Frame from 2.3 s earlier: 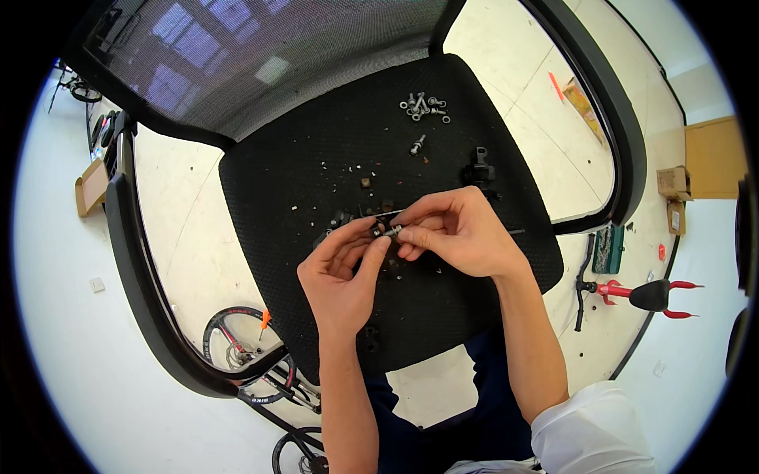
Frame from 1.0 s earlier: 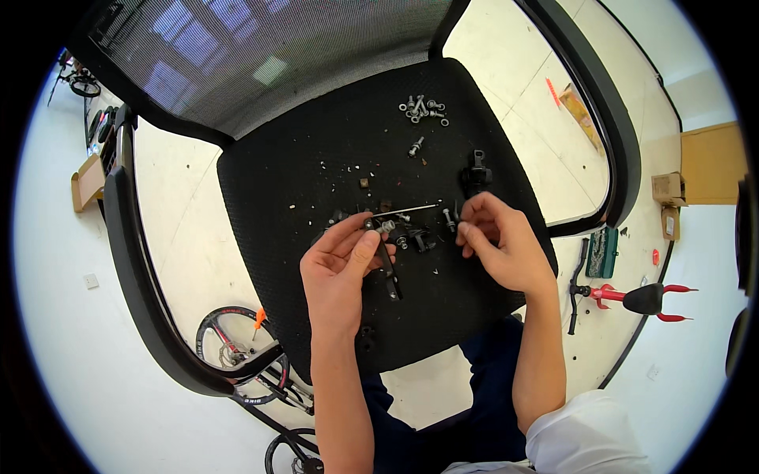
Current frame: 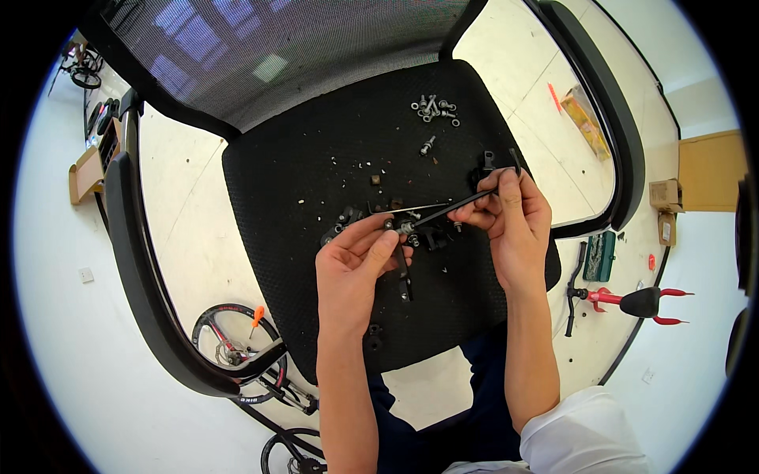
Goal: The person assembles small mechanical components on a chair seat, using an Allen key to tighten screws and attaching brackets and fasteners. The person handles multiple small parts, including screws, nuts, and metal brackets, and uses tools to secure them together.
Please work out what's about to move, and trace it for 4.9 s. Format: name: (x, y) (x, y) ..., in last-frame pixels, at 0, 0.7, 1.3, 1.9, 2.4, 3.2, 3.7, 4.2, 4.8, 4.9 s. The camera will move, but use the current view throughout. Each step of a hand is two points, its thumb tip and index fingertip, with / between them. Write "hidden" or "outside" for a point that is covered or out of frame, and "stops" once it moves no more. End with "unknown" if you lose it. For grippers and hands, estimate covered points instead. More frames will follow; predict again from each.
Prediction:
right hand: (505, 173)/(482, 183) (445, 211)/(454, 220) (441, 216)/(440, 203) (441, 215)/(438, 198) (438, 214)/(433, 199) (443, 205)/(439, 192) (438, 209)/(434, 192) (438, 208)/(438, 195) (444, 197)/(435, 190) (443, 198)/(435, 192)

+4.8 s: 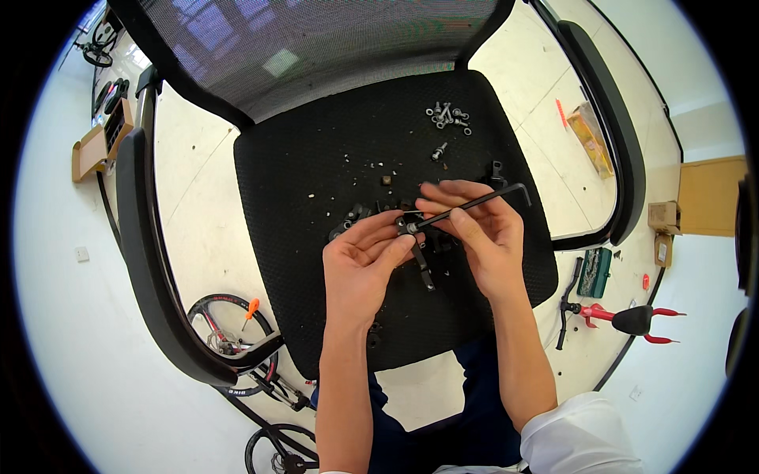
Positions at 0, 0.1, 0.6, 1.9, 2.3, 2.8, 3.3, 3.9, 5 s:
black metal bracket: (421, 258) (420, 259) (425, 256) (416, 259) (421, 274) (392, 281) (370, 274) (369, 266) (388, 246)
large black Allen key: (474, 203) (474, 203) (476, 200) (473, 209) (471, 215) (456, 215) (437, 224) (486, 198) hidden
silver bolt with washers: (412, 228) (411, 228) (415, 228) (408, 230) (417, 239) (400, 240) (382, 235) (361, 229) (368, 224)
silver bolt with washers: hidden hidden hidden hidden hidden (422, 218) (422, 218) (422, 218) (426, 202)
left hand: (409, 239)/(401, 213) (409, 239)/(401, 213) (414, 240)/(402, 212) (408, 241)/(401, 216) (417, 246)/(413, 223) (399, 238)/(401, 225) (381, 229)/(386, 222) (373, 229)/(378, 217) (383, 242)/(378, 223)
right hand: (453, 202)/(444, 194) (452, 203)/(444, 196) (447, 201)/(449, 205) (446, 211)/(445, 210) (517, 180)/(445, 189) (493, 196)/(481, 169) (472, 221)/(471, 211) (524, 168)/(512, 169) (430, 211)/(436, 200)

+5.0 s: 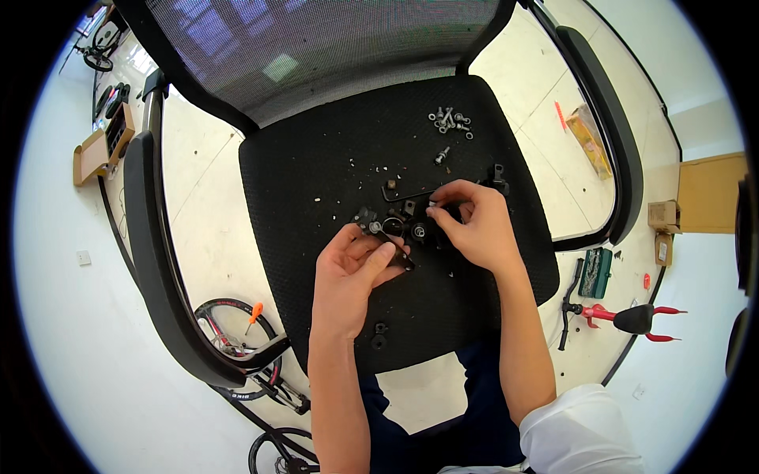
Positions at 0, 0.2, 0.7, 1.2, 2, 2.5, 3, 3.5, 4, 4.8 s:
black metal bracket: (395, 248) (384, 233) (386, 230) (392, 229) (390, 231) (410, 241) (413, 250) (412, 243) (399, 229) (396, 227)
large black Allen key: hidden hidden hidden hidden (470, 223) (479, 219) (478, 228) (476, 207) (472, 192) (465, 184)
silver bolt with washers: (375, 226) (364, 214) (373, 216) (382, 216) (377, 215) (398, 220) (403, 225) (397, 219) (379, 215) (380, 215)
silver bolt with washers: (432, 205) (415, 230) (411, 236) (407, 240) (413, 239) (432, 250) (433, 256) (431, 248) (422, 233) (421, 233)
left hand: (390, 244)/(385, 225) (384, 238)/(377, 222) (390, 237)/(376, 219) (393, 237)/(380, 219) (394, 235)/(383, 220) (414, 243)/(405, 229) (417, 249)/(409, 238) (415, 243)/(409, 232) (404, 230)/(391, 220) (404, 231)/(393, 220)
right hand: (435, 213)/(441, 203) (420, 237)/(419, 221) (417, 240)/(422, 233) (408, 229)/(416, 234) (497, 195)/(483, 173) (527, 199)/(523, 182) (526, 210)/(529, 210) (488, 187)/(490, 137) (467, 189)/(448, 166) (448, 200)/(446, 188)

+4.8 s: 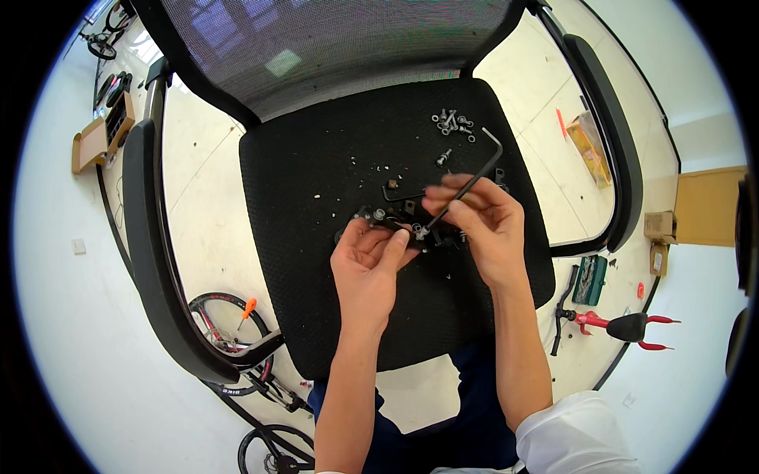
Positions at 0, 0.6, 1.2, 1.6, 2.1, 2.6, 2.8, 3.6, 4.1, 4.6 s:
black metal bracket: (395, 228) (392, 228) (391, 229) (392, 229) (391, 231) (401, 238) (401, 235) (395, 225) (392, 230) (396, 250)
large black Allen key: (466, 187) (467, 187) (469, 195) (470, 196) (472, 192) (467, 191) (467, 192) (478, 211) (476, 228) (477, 234)
silver bolt with washers: (379, 214) (381, 216) (380, 218) (380, 216) (386, 224) (383, 215) (385, 213) (389, 212) (393, 216) (395, 224)
silver bolt with washers: (421, 233) (421, 234) (420, 238) (419, 239) (420, 234) (423, 242) (425, 240) (420, 234) (410, 242) (410, 253)
right hand: (449, 202)/(447, 190) (450, 204)/(448, 190) (446, 207)/(445, 192) (446, 206)/(445, 201) (450, 199)/(454, 199) (454, 203)/(443, 189) (460, 201)/(448, 180) (442, 226)/(440, 203) (431, 236)/(432, 234) (437, 253)/(433, 236)

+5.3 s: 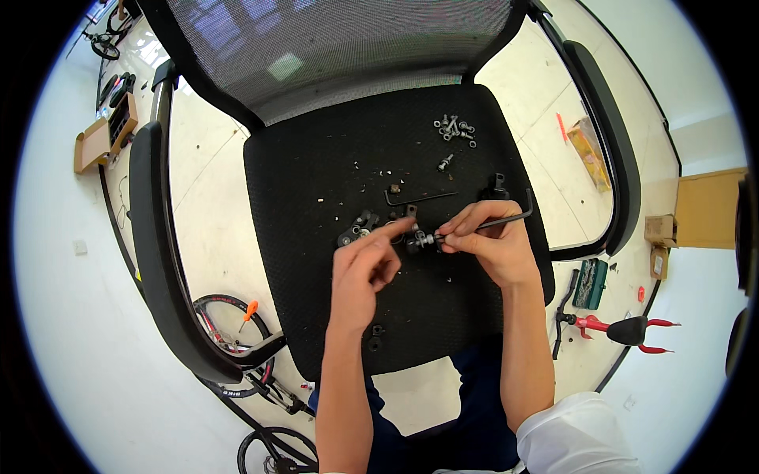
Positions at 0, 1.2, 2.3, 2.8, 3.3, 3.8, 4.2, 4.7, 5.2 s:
black metal bracket: (400, 239) (404, 236) (290, 193) stops
left hand: (381, 239)/(408, 227) (374, 232)/(406, 222) (417, 248)/(415, 233) (420, 249)/(418, 229) (416, 247)/(415, 231) (413, 245)/(414, 227) (414, 243)/(412, 234) (406, 237)/(412, 254) (405, 236)/(415, 257)
right hand: (450, 239)/(454, 232) (455, 231)/(462, 226) (445, 232)/(447, 223) (436, 237)/(433, 229) (431, 238)/(430, 230) (429, 237)/(427, 229) (430, 238)/(428, 230) (428, 245)/(424, 234) (427, 248)/(423, 234)

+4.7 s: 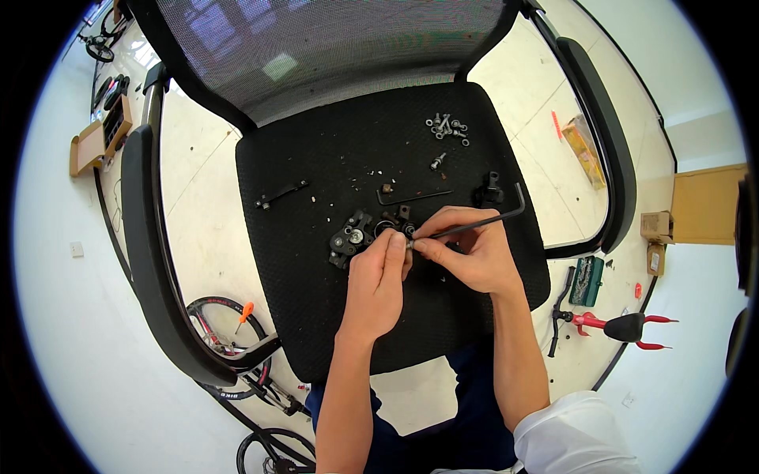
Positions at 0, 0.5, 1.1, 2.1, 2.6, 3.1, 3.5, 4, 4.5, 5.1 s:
large black Allen key: (474, 225) (477, 229) (475, 228) (460, 206) (430, 200) stops
left hand: (399, 236)/(406, 253) (398, 235)/(409, 256) (401, 234)/(410, 250) (397, 241)/(398, 235) (393, 239)/(406, 246) (395, 249)/(397, 237) (397, 251)/(398, 235) (396, 253)/(398, 240) (399, 248)/(397, 235) (389, 237)/(394, 247)

